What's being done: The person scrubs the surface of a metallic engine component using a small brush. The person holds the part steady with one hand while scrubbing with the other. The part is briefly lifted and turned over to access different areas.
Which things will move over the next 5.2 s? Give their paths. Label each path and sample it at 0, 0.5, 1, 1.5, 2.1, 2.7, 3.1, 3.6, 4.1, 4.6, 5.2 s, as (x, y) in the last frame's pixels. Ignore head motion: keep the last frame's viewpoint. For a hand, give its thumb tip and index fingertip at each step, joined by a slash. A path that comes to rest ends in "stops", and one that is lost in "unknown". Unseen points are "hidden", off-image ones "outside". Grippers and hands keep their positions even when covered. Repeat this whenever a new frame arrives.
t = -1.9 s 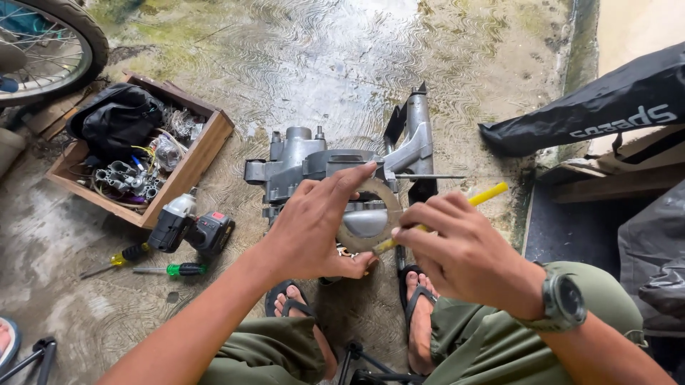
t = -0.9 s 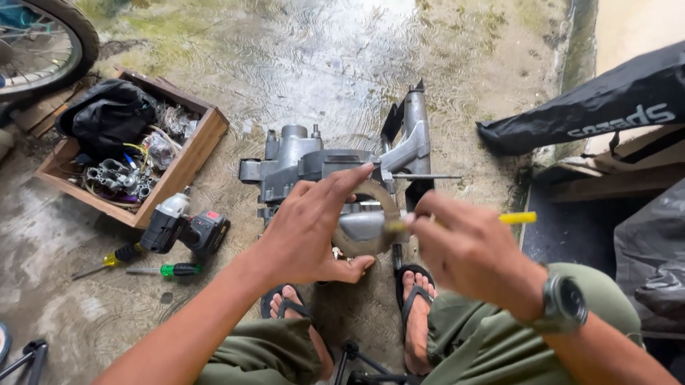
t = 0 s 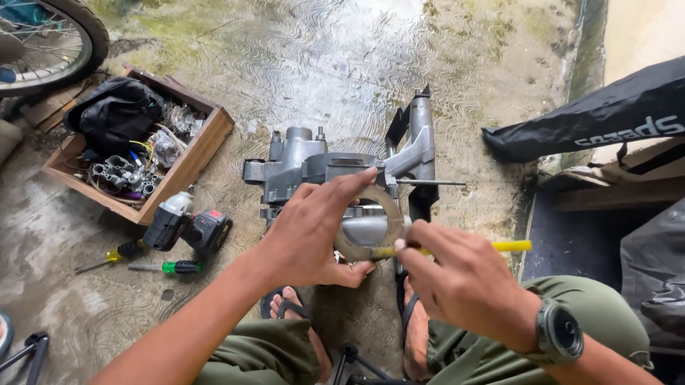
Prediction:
small yellow-handled brush: (452, 249) (460, 232) (468, 223) (456, 228) (466, 220) (469, 220) (472, 218) (471, 219) (464, 224) (457, 229) (466, 226)
left hand: (369, 270)/(372, 171) (367, 269)/(373, 173) (375, 272)/(375, 175) (378, 272)/(376, 176) (382, 274)/(378, 177) (385, 277)/(378, 176) (388, 271)/(381, 178) (381, 274)/(385, 183) stops
right hand: (414, 251)/(407, 251) (421, 243)/(415, 245) (419, 246)/(420, 245) (408, 253)/(414, 254) (420, 246)/(421, 251) (421, 248)/(422, 251) (427, 243)/(428, 248) (425, 242)/(429, 248) (421, 248)/(423, 253) stops

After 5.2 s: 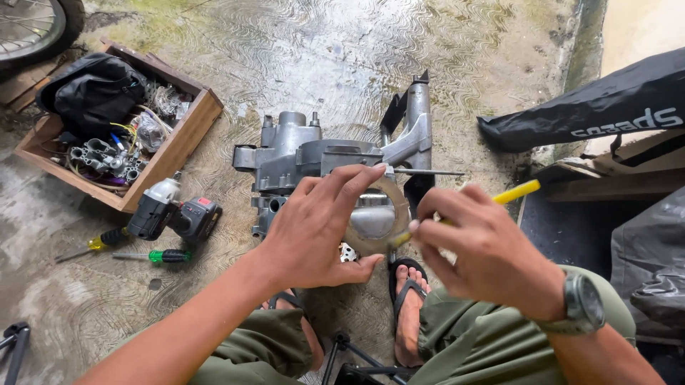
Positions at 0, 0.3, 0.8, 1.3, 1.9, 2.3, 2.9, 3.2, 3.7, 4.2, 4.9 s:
small yellow-handled brush: (464, 214) (472, 207) (463, 213) (457, 216) (489, 181) (496, 179) (464, 203) (467, 206) (471, 205) (474, 200) (453, 216)
left hand: (376, 259)/(380, 167) (375, 259)/(379, 169) (376, 258)/(380, 168) (376, 257)/(380, 168) (380, 258)/(374, 166) (386, 257)/(367, 162) (386, 255)/(367, 158) (382, 261)/(367, 154) (378, 257)/(365, 161) (383, 266)/(374, 159) (375, 263)/(376, 167)
right hand: (417, 235)/(423, 240) (420, 233)/(422, 238) (417, 236)/(418, 240) (412, 237)/(419, 242) (454, 189)/(460, 187) (452, 190)/(456, 183) (421, 223)/(427, 219) (416, 226)/(425, 231) (417, 228)/(424, 232) (424, 221)/(427, 224) (411, 237)/(415, 241)

